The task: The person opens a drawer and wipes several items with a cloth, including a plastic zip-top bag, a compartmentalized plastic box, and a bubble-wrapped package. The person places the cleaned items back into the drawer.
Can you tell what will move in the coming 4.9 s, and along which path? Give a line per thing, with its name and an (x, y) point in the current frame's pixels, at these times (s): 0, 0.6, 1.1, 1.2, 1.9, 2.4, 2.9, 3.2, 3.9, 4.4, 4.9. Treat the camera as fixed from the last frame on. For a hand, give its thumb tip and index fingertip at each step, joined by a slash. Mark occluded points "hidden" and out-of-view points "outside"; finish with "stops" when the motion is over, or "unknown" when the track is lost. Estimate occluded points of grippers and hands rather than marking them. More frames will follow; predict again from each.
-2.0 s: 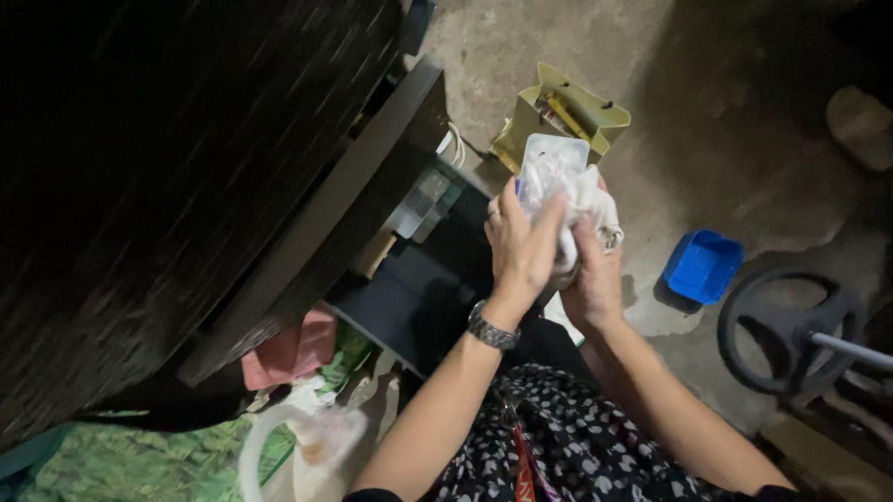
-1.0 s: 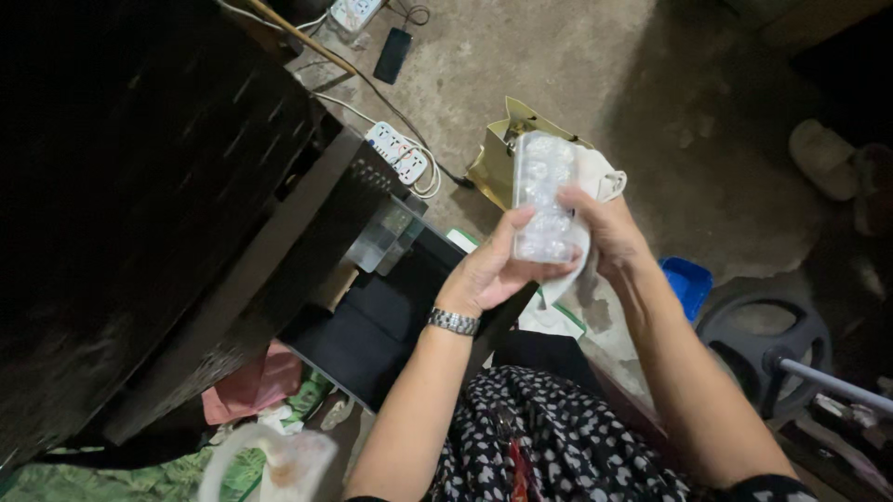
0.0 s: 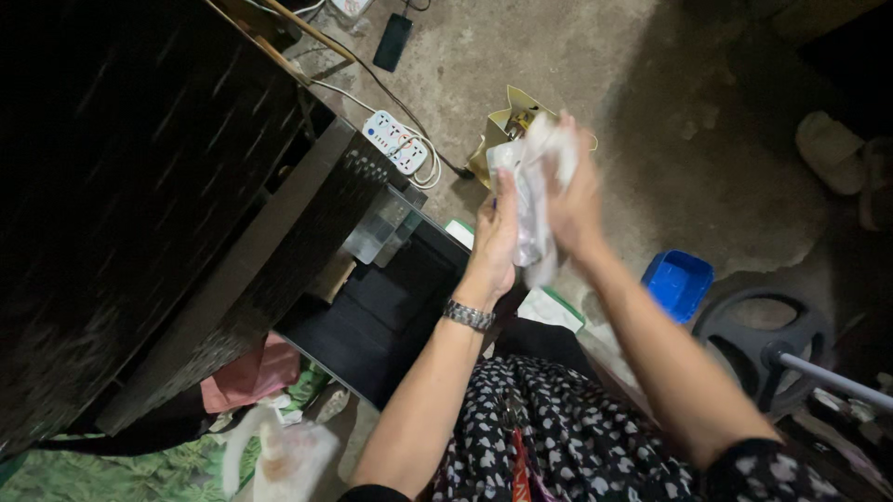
white cloth: (550, 160) (528, 163) (539, 177) (536, 178) (542, 166) (616, 144) (495, 201) (554, 137) (533, 206) (542, 175) (513, 263)
small clear box with blue latch: (520, 206) (521, 229) (529, 236) (534, 237) (533, 227) (513, 228) (508, 264) (530, 236) (500, 219) (516, 208) (461, 229)
left hand: (502, 174)/(536, 168) (492, 181)/(537, 176) (499, 185)/(542, 183) (504, 187)/(541, 183) (506, 181)/(539, 180) (479, 193)/(531, 201) (477, 205)/(518, 195) (483, 199)/(546, 203) (489, 196)/(503, 194) (540, 208)/(521, 180) (461, 220)/(460, 214)
right hand: (544, 163)/(569, 122) (513, 175)/(521, 144) (547, 178)/(540, 140) (529, 195)/(528, 147) (530, 179)/(531, 146) (657, 96)/(626, 91) (484, 215)/(488, 174) (541, 129)/(543, 116) (532, 183)/(521, 182) (534, 178)/(537, 161) (497, 261)/(488, 254)

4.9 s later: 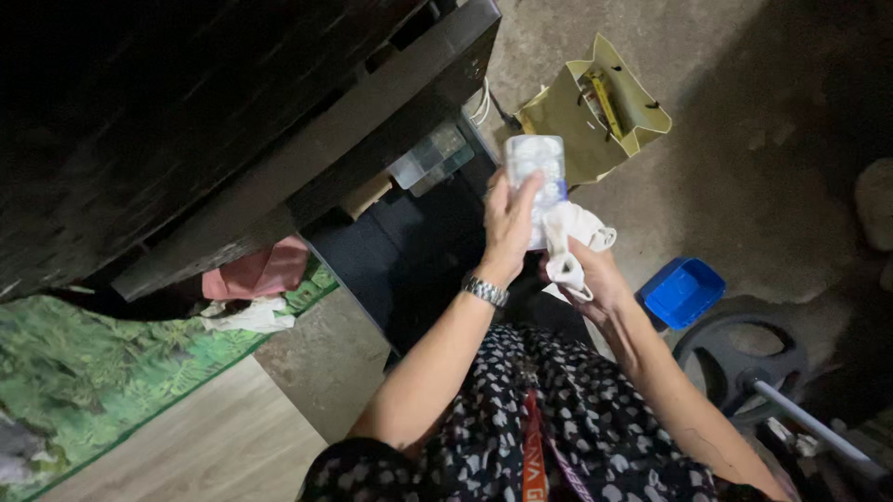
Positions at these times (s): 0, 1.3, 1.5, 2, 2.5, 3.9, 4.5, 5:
white cloth: (575, 240) (439, 164) (441, 179) (469, 237) (477, 267) (427, 250) (406, 211) (487, 118)
small clear box with blue latch: (537, 188) (422, 254) (367, 233) (359, 249) (304, 220) (238, 230) stops
black drawer with woven-pattern front: (318, 160) (373, 121) (378, 121) (401, 146) (395, 185) (325, 200) (296, 159) (200, 161)
left hand: (538, 178)/(535, 171) (420, 256)/(426, 239) (362, 232)/(338, 227) (345, 229)/(360, 223) (278, 212)/(306, 204) (408, 330)/(393, 317) (376, 212)/(367, 192) (312, 185)/(266, 143)
right hand: (560, 233)/(550, 222) (432, 157)/(417, 162) (425, 158)/(415, 159) (466, 210)/(452, 221) (470, 238)/(457, 247) (416, 246)/(423, 203) (385, 202)/(385, 163) (461, 111)/(466, 19)

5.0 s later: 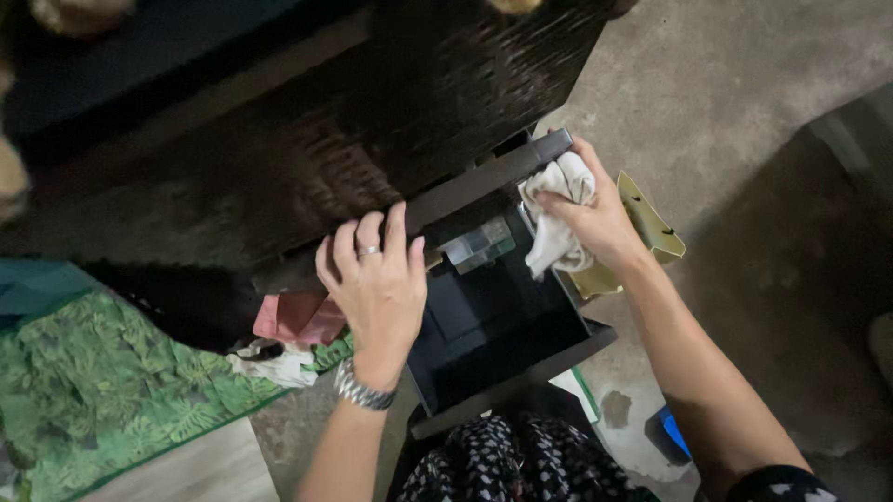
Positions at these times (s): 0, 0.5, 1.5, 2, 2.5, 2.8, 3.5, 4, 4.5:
white cloth: (558, 209) (588, 269) (581, 230) (636, 242) (601, 236) (619, 304) (503, 298) (471, 220) (517, 319)
black drawer with woven-pattern front: (426, 209) (405, 249) (369, 285) (369, 285) (369, 285) (369, 285) (420, 244) (400, 184) (385, 201)
left hand: (420, 237)/(398, 201) (442, 300)/(417, 272) (502, 245)/(485, 198) (528, 256)/(522, 246) (450, 259)/(447, 233) (443, 197)/(442, 183) (388, 336)/(376, 329) (402, 261)/(384, 249) (445, 248)/(441, 248)
right hand: (539, 201)/(553, 138) (576, 265)/(576, 217) (557, 218)/(560, 198) (603, 190)/(596, 193) (565, 224)/(559, 191) (586, 298)/(595, 271) (477, 281)/(494, 280) (448, 206)/(456, 192) (505, 307)/(520, 280)

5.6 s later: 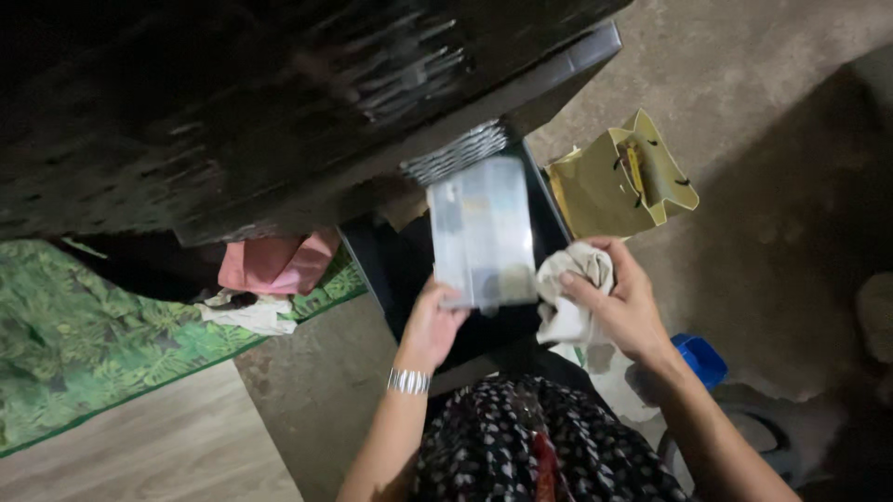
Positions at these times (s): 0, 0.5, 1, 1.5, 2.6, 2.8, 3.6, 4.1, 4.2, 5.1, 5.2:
white cloth: (572, 290) (598, 348) (677, 292) (707, 216) (731, 165) (776, 183) (715, 184) (699, 216) (720, 185) (798, 185) (811, 218)
large clear compartment box: (481, 234) (622, 260) (708, 241) (748, 195) (761, 183) (761, 181) (747, 235) (784, 189) (777, 191) (764, 187) (768, 185)
left hand: (452, 292)/(456, 263) (532, 321)/(544, 271) (628, 263)/(637, 243) (678, 208)/(683, 207) (693, 213)/(696, 194) (690, 206)/(691, 186) (680, 244)/(689, 216) (665, 242)/(675, 204) (666, 241)/(676, 206) (664, 239)/(669, 190) (672, 231)/(690, 179)
right hand: (567, 280)/(574, 255) (559, 346)/(553, 317) (647, 300)/(659, 260) (707, 232)/(711, 194) (741, 165)/(748, 133) (788, 168)/(788, 146) (709, 174)/(713, 163) (688, 218)/(701, 173) (712, 185)/(728, 140) (804, 144)/(785, 146) (815, 190)/(787, 184)

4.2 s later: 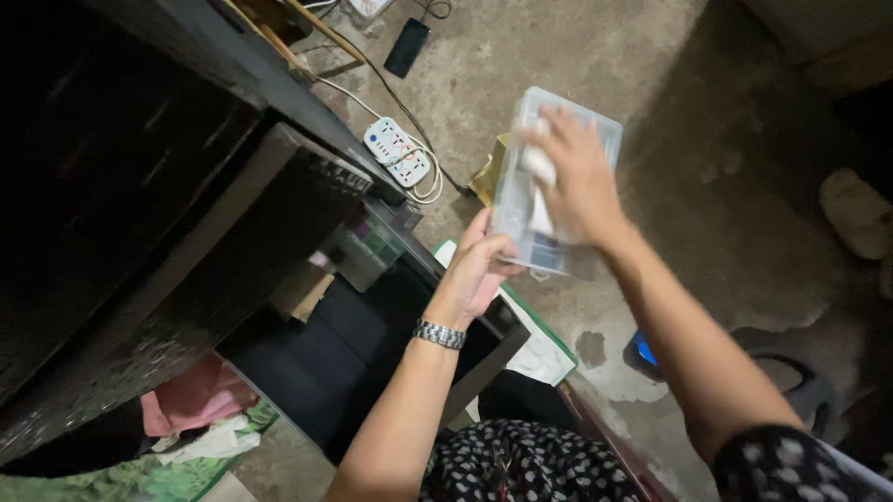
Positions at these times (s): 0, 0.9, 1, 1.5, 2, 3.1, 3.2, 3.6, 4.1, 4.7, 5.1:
white cloth: (540, 179) (610, 151) (631, 178) (636, 209) (644, 118) (501, 182) (490, 200) (623, 146) (687, 168) (613, 229) (599, 205)
large clear compartment box: (555, 181) (539, 183) (548, 177) (555, 192) (540, 232) (555, 215) (555, 222) (539, 219) (555, 193) (560, 145) (522, 184)
left hand: (512, 248)/(516, 209) (506, 248)/(502, 197) (506, 240)/(510, 184) (505, 211)/(506, 183) (497, 216)/(498, 195) (519, 225)/(474, 184) (517, 227)/(479, 194) (490, 225)/(484, 214) (476, 215)/(488, 195) (475, 208)/(490, 175) (507, 199)/(499, 181)
right hand: (535, 179)/(525, 139) (594, 115)/(585, 120) (621, 152)/(599, 154) (610, 225)/(595, 186) (618, 131)/(627, 72) (501, 197)/(502, 151) (485, 190)/(485, 174) (605, 115)/(598, 117) (697, 148)/(693, 132) (583, 228)/(586, 207) (580, 218)/(593, 175)

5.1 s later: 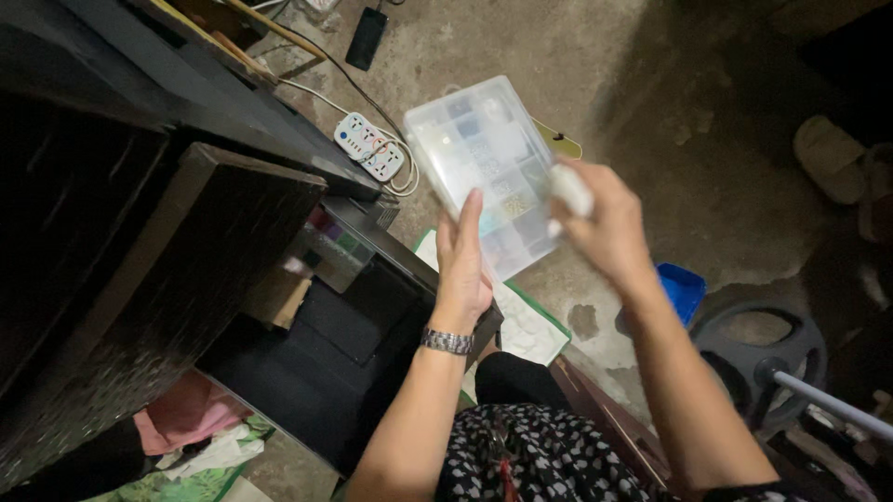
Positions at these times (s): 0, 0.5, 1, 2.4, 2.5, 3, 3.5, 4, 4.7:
white cloth: (568, 192) (482, 202) (585, 229) (585, 277) (588, 271) (591, 292) (585, 296) (591, 257) (546, 147)
large clear compartment box: (488, 177) (509, 170) (518, 166) (522, 234) (527, 235) (534, 228) (538, 230) (533, 220) (524, 232)
left hand: (473, 195)/(467, 176) (473, 203)/(484, 183) (475, 197)/(507, 182) (526, 225)/(449, 201) (526, 227)/(450, 199) (509, 253)/(459, 192) (524, 268)/(461, 190) (513, 285)/(470, 207) (509, 292)/(479, 219)
right hand: (550, 207)/(559, 163) (498, 223)/(489, 163) (611, 192)/(582, 178) (612, 252)/(554, 236) (589, 262)/(561, 229) (580, 252)/(553, 223) (579, 245)/(546, 233) (577, 221)/(560, 203) (539, 151)/(535, 121)

